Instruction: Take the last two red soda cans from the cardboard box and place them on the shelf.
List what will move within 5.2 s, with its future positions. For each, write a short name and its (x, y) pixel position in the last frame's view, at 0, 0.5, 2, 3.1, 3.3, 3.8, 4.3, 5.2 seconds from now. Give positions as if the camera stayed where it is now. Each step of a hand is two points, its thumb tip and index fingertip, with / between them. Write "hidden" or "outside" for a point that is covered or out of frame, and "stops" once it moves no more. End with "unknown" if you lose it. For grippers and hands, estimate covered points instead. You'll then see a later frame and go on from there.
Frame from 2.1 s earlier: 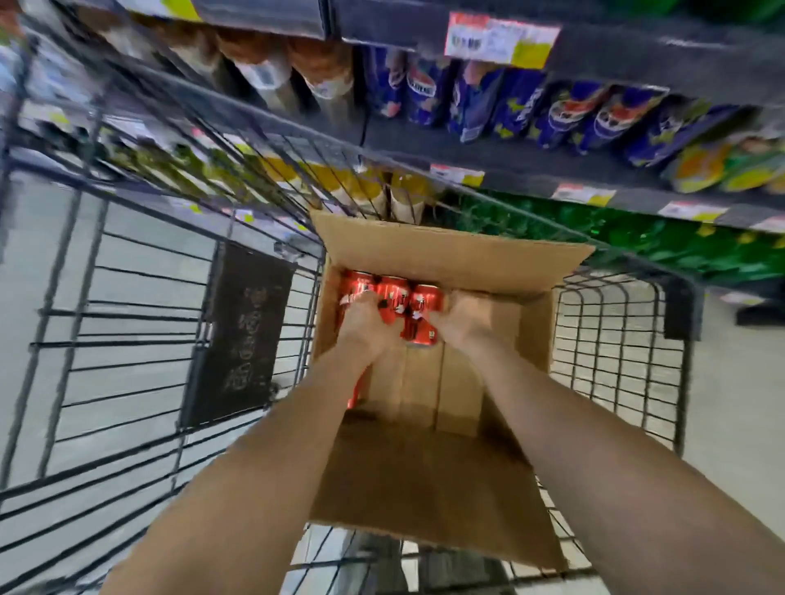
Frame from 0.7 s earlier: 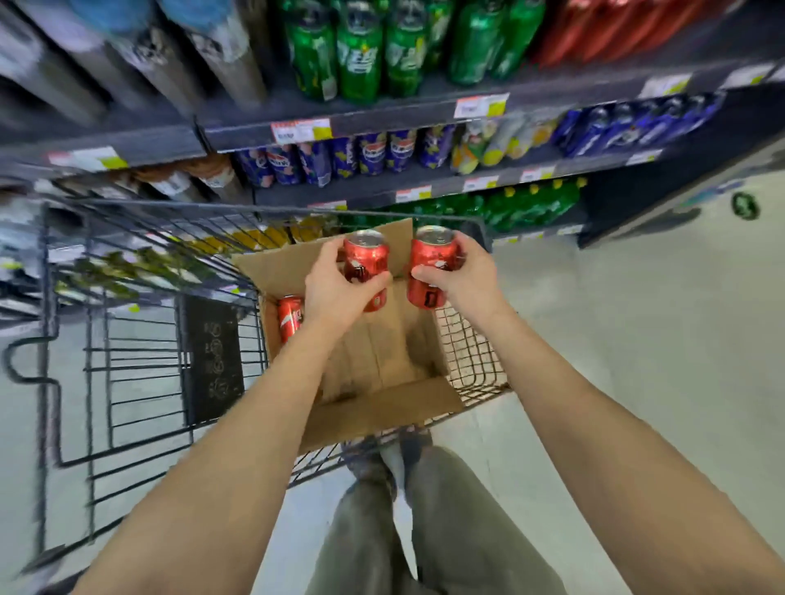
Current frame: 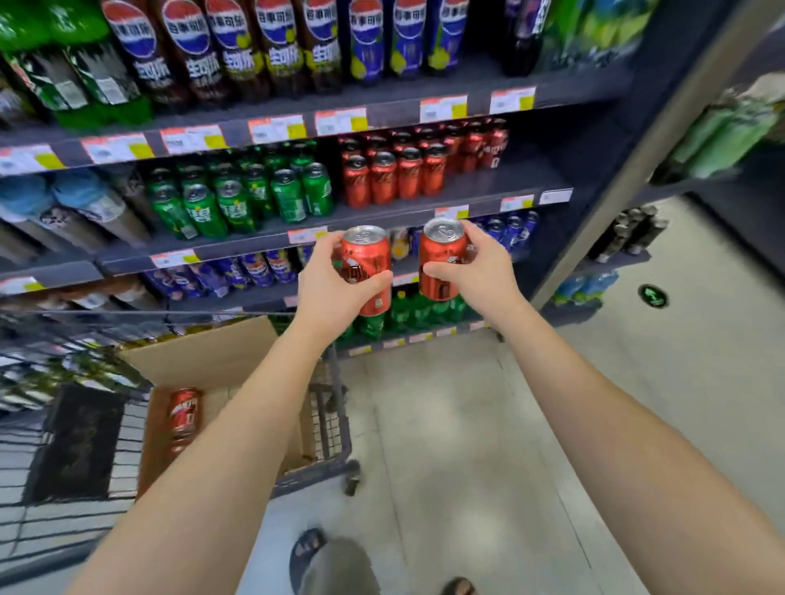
red soda can: (367, 270) (441, 222) (446, 196) (461, 166) stops
red soda can: (442, 259) (506, 205) (482, 163) (486, 170) (485, 167) stops
left hand: (391, 276)/(351, 236) (467, 221)/(436, 190) (473, 206)/(454, 187) (470, 205)/(455, 180) (470, 205)/(457, 182) (459, 208)/(448, 190) (440, 214)/(423, 193) (162, 478)/(131, 458)
right hand: (421, 270)/(445, 227) (494, 214)/(503, 184) (458, 182)/(473, 144) (480, 169)/(488, 150) (478, 165)/(489, 143) (488, 189)/(493, 171) (477, 203)/(470, 180) (229, 419)/(218, 376)

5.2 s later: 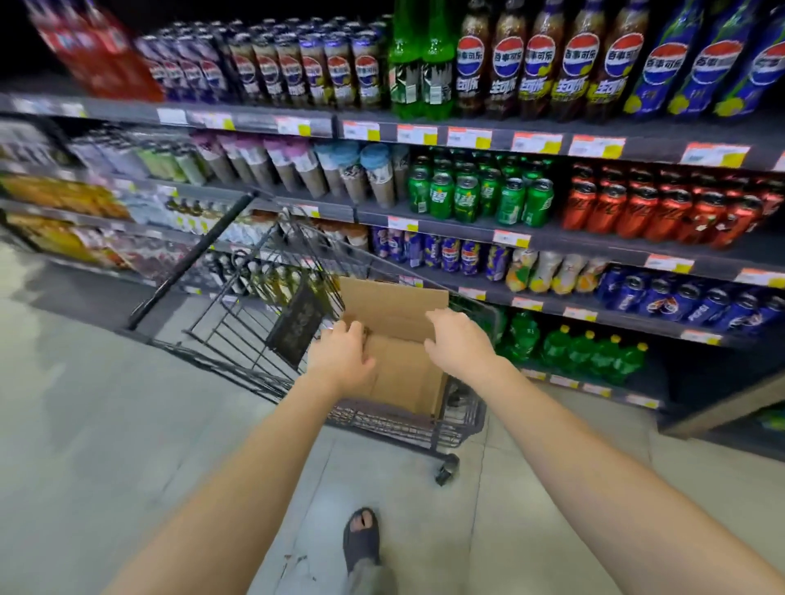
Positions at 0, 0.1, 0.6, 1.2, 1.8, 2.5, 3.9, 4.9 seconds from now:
red soda can with white stripe: (354, 339) (354, 339) (354, 339) (354, 339) (361, 339) (418, 295) outside (773, 250)
red soda can: (342, 371) (342, 371) (342, 371) (342, 363) (351, 378) (375, 311) (717, 253) (738, 280)
left hand: (373, 354)/(358, 333) (348, 350)/(334, 331) (321, 344)/(313, 339) (349, 364)/(333, 350) (352, 374)/(338, 365) (383, 312)/(371, 293) (742, 256)/(716, 227) (754, 269)/(734, 250)
right hand: (427, 337)/(428, 307) (403, 331)/(407, 303) (344, 324)/(358, 320) (357, 329)/(364, 335) (353, 335)/(358, 337) (406, 297)/(427, 289) outside (747, 233)/(774, 209)

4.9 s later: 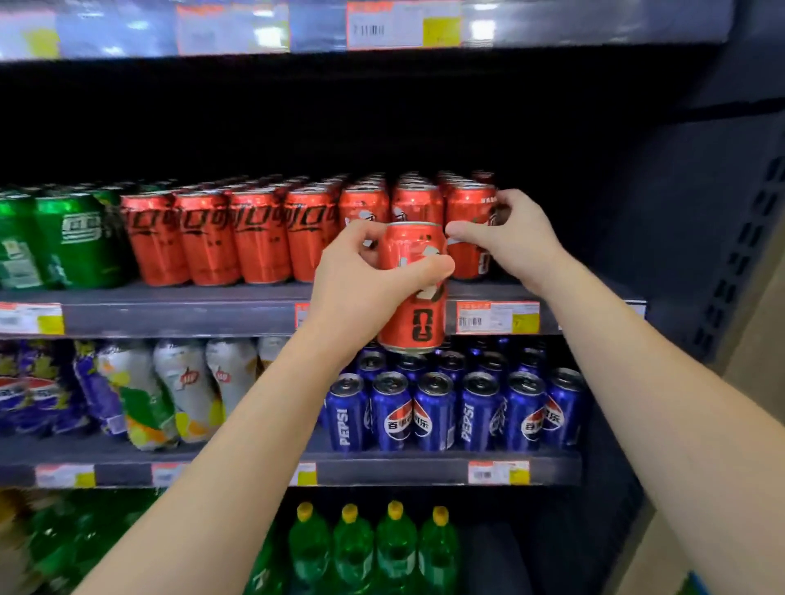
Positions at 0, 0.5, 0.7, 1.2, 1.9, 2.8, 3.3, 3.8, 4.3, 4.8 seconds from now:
red soda can: (364, 211) (364, 211) (364, 211) (364, 211) (364, 211) (364, 211) (364, 211) (366, 235) stops
red soda can: (417, 206) (417, 206) (417, 206) (417, 206) (417, 206) (418, 233) stops
red soda can: (412, 286) (432, 254) (437, 244) (525, 196) (528, 228) (525, 241) stops
left hand: (447, 266)/(408, 241) (464, 238)/(427, 218) (467, 228)/(433, 208) (461, 198)/(430, 153) (401, 212)/(402, 176) (432, 192)/(431, 184) (440, 192)/(429, 185) (371, 196)/(382, 183) (379, 198)/(384, 179) (375, 194)/(378, 177)
right hand: (445, 232)/(477, 201) (488, 166)/(519, 177) (476, 231)/(476, 213) (515, 217)/(531, 174) (521, 243)/(535, 202) (476, 203)/(470, 175) (434, 180)/(444, 149) (403, 197)/(423, 184) (405, 202)/(418, 182) (462, 207)/(470, 180)

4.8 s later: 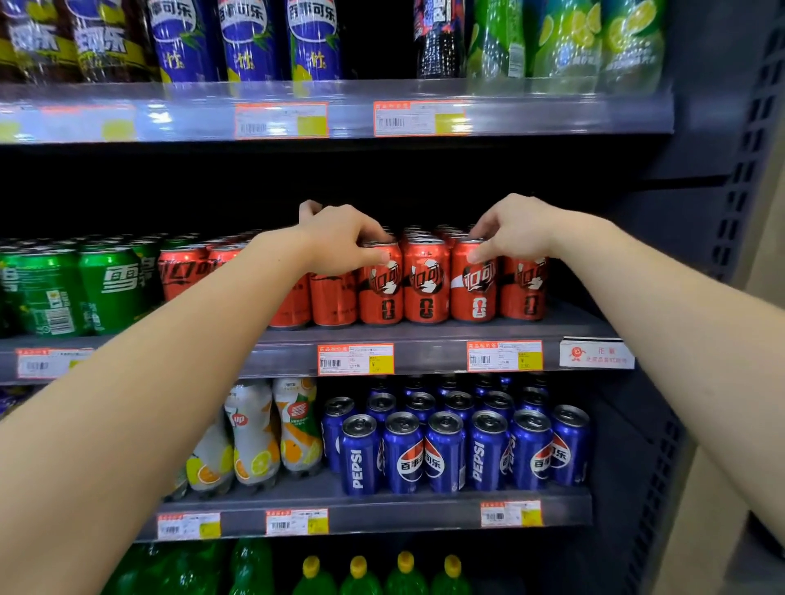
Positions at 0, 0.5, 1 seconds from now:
left hand: (391, 249)/(391, 234) (401, 240)/(405, 224) (395, 238)/(397, 226)
right hand: (467, 259)/(471, 236) (516, 265)/(512, 240) (526, 265)/(511, 241)

